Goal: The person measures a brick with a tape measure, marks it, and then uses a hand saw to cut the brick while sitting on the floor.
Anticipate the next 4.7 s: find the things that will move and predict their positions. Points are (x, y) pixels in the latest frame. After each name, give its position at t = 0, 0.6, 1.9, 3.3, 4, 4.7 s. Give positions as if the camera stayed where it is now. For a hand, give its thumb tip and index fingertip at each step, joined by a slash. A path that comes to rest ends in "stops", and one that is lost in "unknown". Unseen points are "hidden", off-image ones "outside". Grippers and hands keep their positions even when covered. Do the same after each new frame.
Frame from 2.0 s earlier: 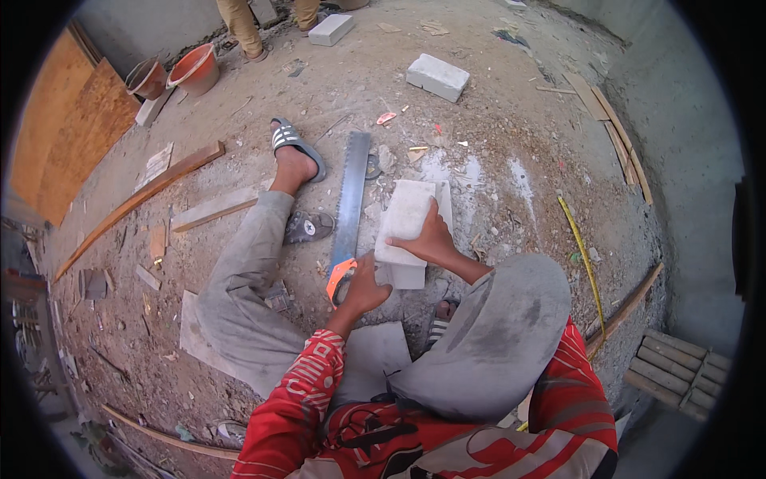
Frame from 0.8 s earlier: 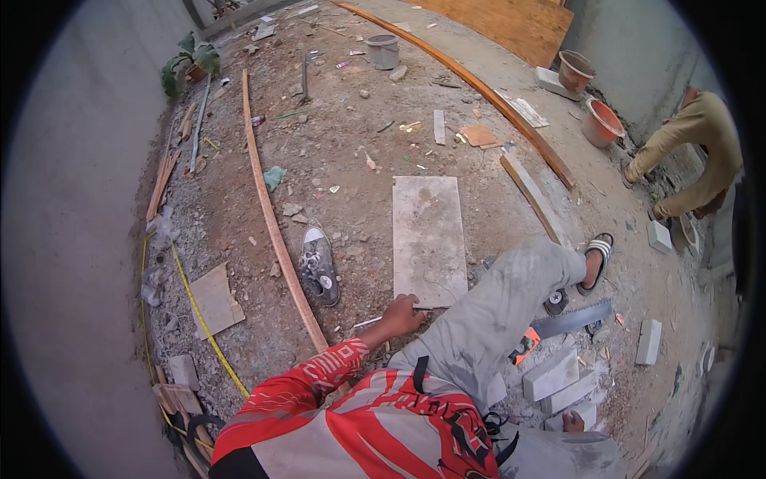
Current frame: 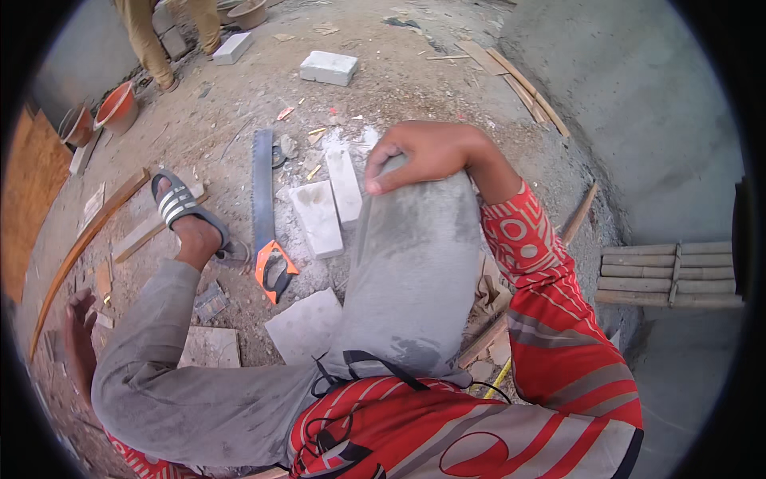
square white brick with rough edges: (306, 327) hidden (318, 341) (245, 200) stops
large white brick with angled corner: hidden hidden hidden (284, 294) (362, 400) (326, 371)
left hand: (88, 271)/(96, 265) (271, 208)/(258, 212) (152, 314)/(136, 306) (133, 291)/(121, 296) (140, 282)/(128, 287) (133, 299)/(126, 301)
right hand: (372, 197)/(377, 190) (288, 201)/(313, 182) (328, 336)/(318, 314) (249, 246)/(232, 222) (346, 408)/(330, 405) (300, 374)/(292, 370)

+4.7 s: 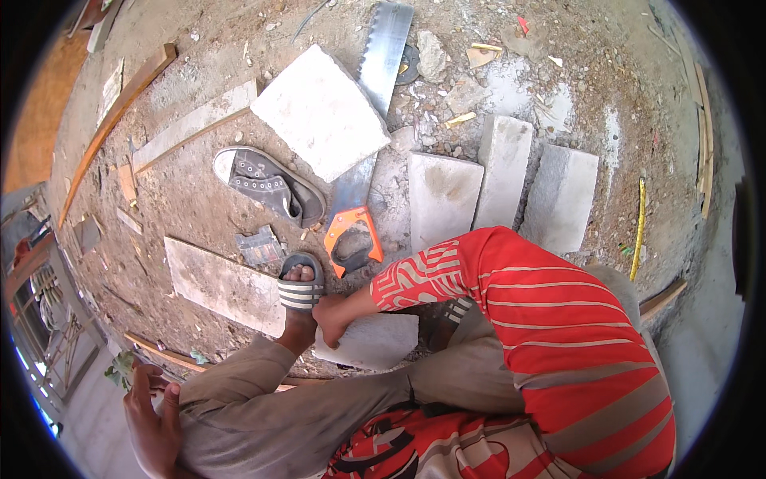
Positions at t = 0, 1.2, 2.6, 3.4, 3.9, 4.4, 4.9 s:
large white brick with angled corner: (369, 340) (468, 222) stops
yellow tape measure: (639, 228) (639, 228) (639, 228) (624, 260) (642, 244) (543, 173) (535, 173)
left hand: (174, 389)/(161, 373) (258, 230)/(230, 146) (308, 280)/(310, 196) (281, 141)/(293, 98) (306, 154)/(293, 105) (558, 244)/(524, 248) (525, 264)/(512, 282)
right hand: (344, 352)/(336, 333) (492, 313)/(513, 280) (628, 251)/(629, 256) (581, 330)/(588, 334) (600, 338)/(596, 341) (534, 361)/(526, 366) (516, 364)/(515, 352)

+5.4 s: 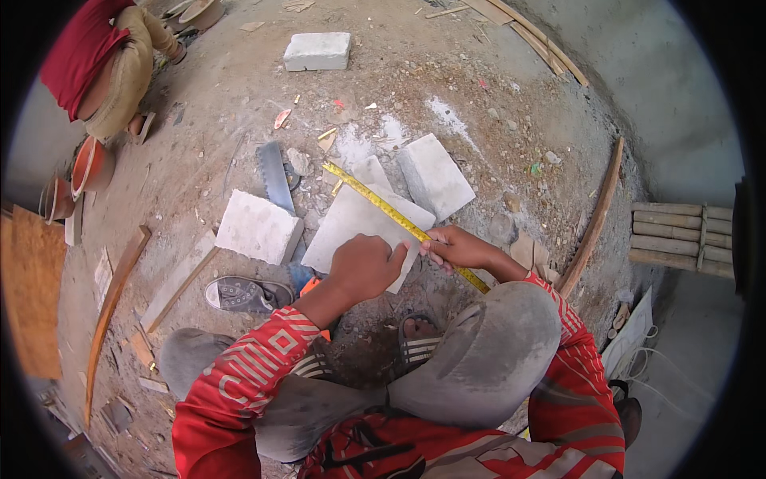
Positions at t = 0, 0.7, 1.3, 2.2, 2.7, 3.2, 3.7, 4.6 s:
yellow tape measure: (383, 206) (380, 283) (377, 282) (371, 280) (371, 279) (370, 279) (369, 278) (366, 284)
left hand: (401, 245)/(380, 266) (330, 262)/(340, 261) (333, 263)/(341, 263) (330, 262)/(340, 263) (328, 262)/(337, 263) (328, 263)/(339, 262) (327, 261)/(339, 262) (325, 268)/(331, 267)
right hand: (419, 247)/(423, 259) (422, 306)/(420, 315) (403, 292)/(397, 301) (399, 292)/(398, 301) stops

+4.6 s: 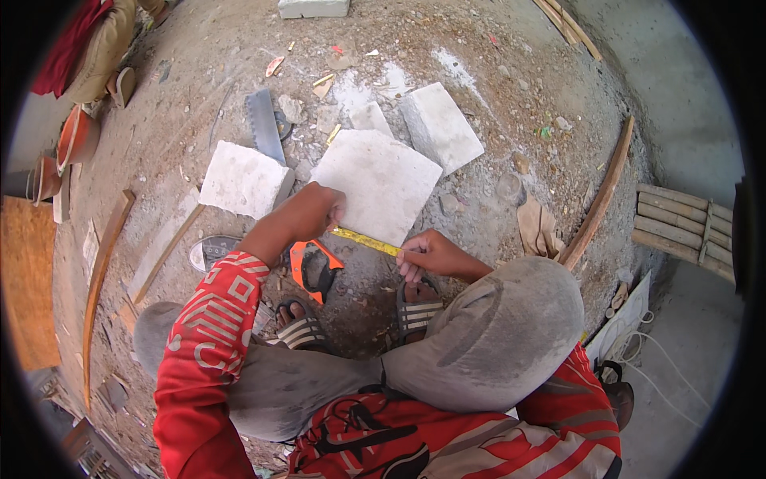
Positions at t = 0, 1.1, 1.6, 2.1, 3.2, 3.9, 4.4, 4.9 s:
yellow tape measure: (369, 241) (368, 243) (368, 230) (374, 214) (384, 190) (389, 183) (394, 174) (460, 123)
left hand: (324, 221)/(331, 220) (329, 218)/(332, 215) (334, 202)/(337, 200) (343, 186)/(345, 183) (353, 156)/(357, 153) (357, 149)/(362, 144) (369, 146)/(369, 136) (391, 79)/(390, 62)
right hand: (401, 255)/(400, 266) (401, 255)/(399, 265) (406, 243)/(402, 252) (413, 227)/(410, 237) (428, 201)/(425, 211) (431, 193)/(428, 202) (436, 184)/(433, 194) (487, 138)/(481, 146)

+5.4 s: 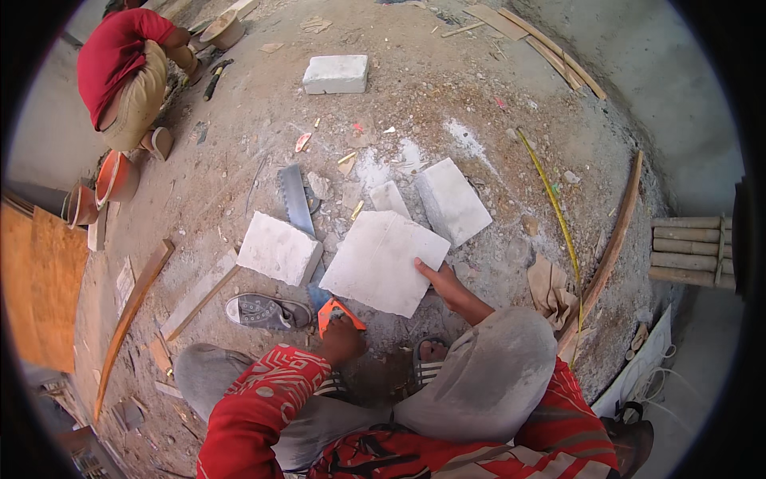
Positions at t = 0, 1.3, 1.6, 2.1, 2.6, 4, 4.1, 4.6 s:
square white brick with rough edges: (280, 249) (259, 236) (284, 254) stops
large white brick with angled corner: (384, 262) (387, 259) (388, 253) (376, 241) (383, 249) stops
hand saw with orange handle: (315, 274) (301, 270) (327, 258) (340, 242) (349, 267) (353, 300) (350, 297) (362, 299)
left hand: (366, 347)/(345, 327) (327, 327)/(323, 333) (349, 344)/(344, 353) (352, 326)/(335, 314) (359, 370)/(337, 339) (366, 369)/(353, 350) stops
right hand: (418, 259)/(423, 257) (417, 259)/(430, 244) (421, 248)/(438, 234) (381, 237)/(393, 197) (385, 239)/(395, 204) (391, 227)/(405, 202) stops

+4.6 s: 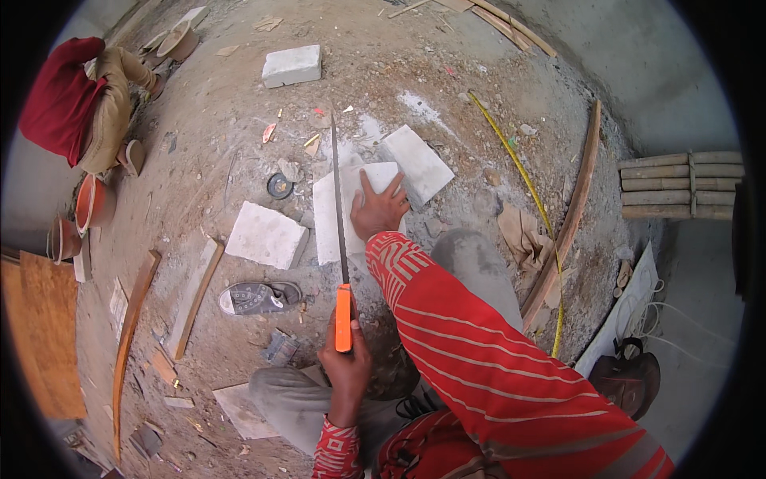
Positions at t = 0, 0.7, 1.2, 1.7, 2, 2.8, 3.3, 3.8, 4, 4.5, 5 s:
hand saw with orange handle: (342, 249) (344, 252) (344, 249) (343, 246) (343, 247) (344, 242) (339, 263) (345, 252) (344, 245) (351, 291) (351, 273)
left hand: (355, 323)/(341, 307) (358, 327)/(346, 310) (354, 322)/(342, 307) (352, 320)/(342, 305) (355, 322)/(344, 306) (355, 310)/(346, 302) (350, 322)/(342, 310) (362, 313)/(353, 302) (355, 305)/(348, 295) (363, 342)/(354, 331) (364, 338)/(354, 327)

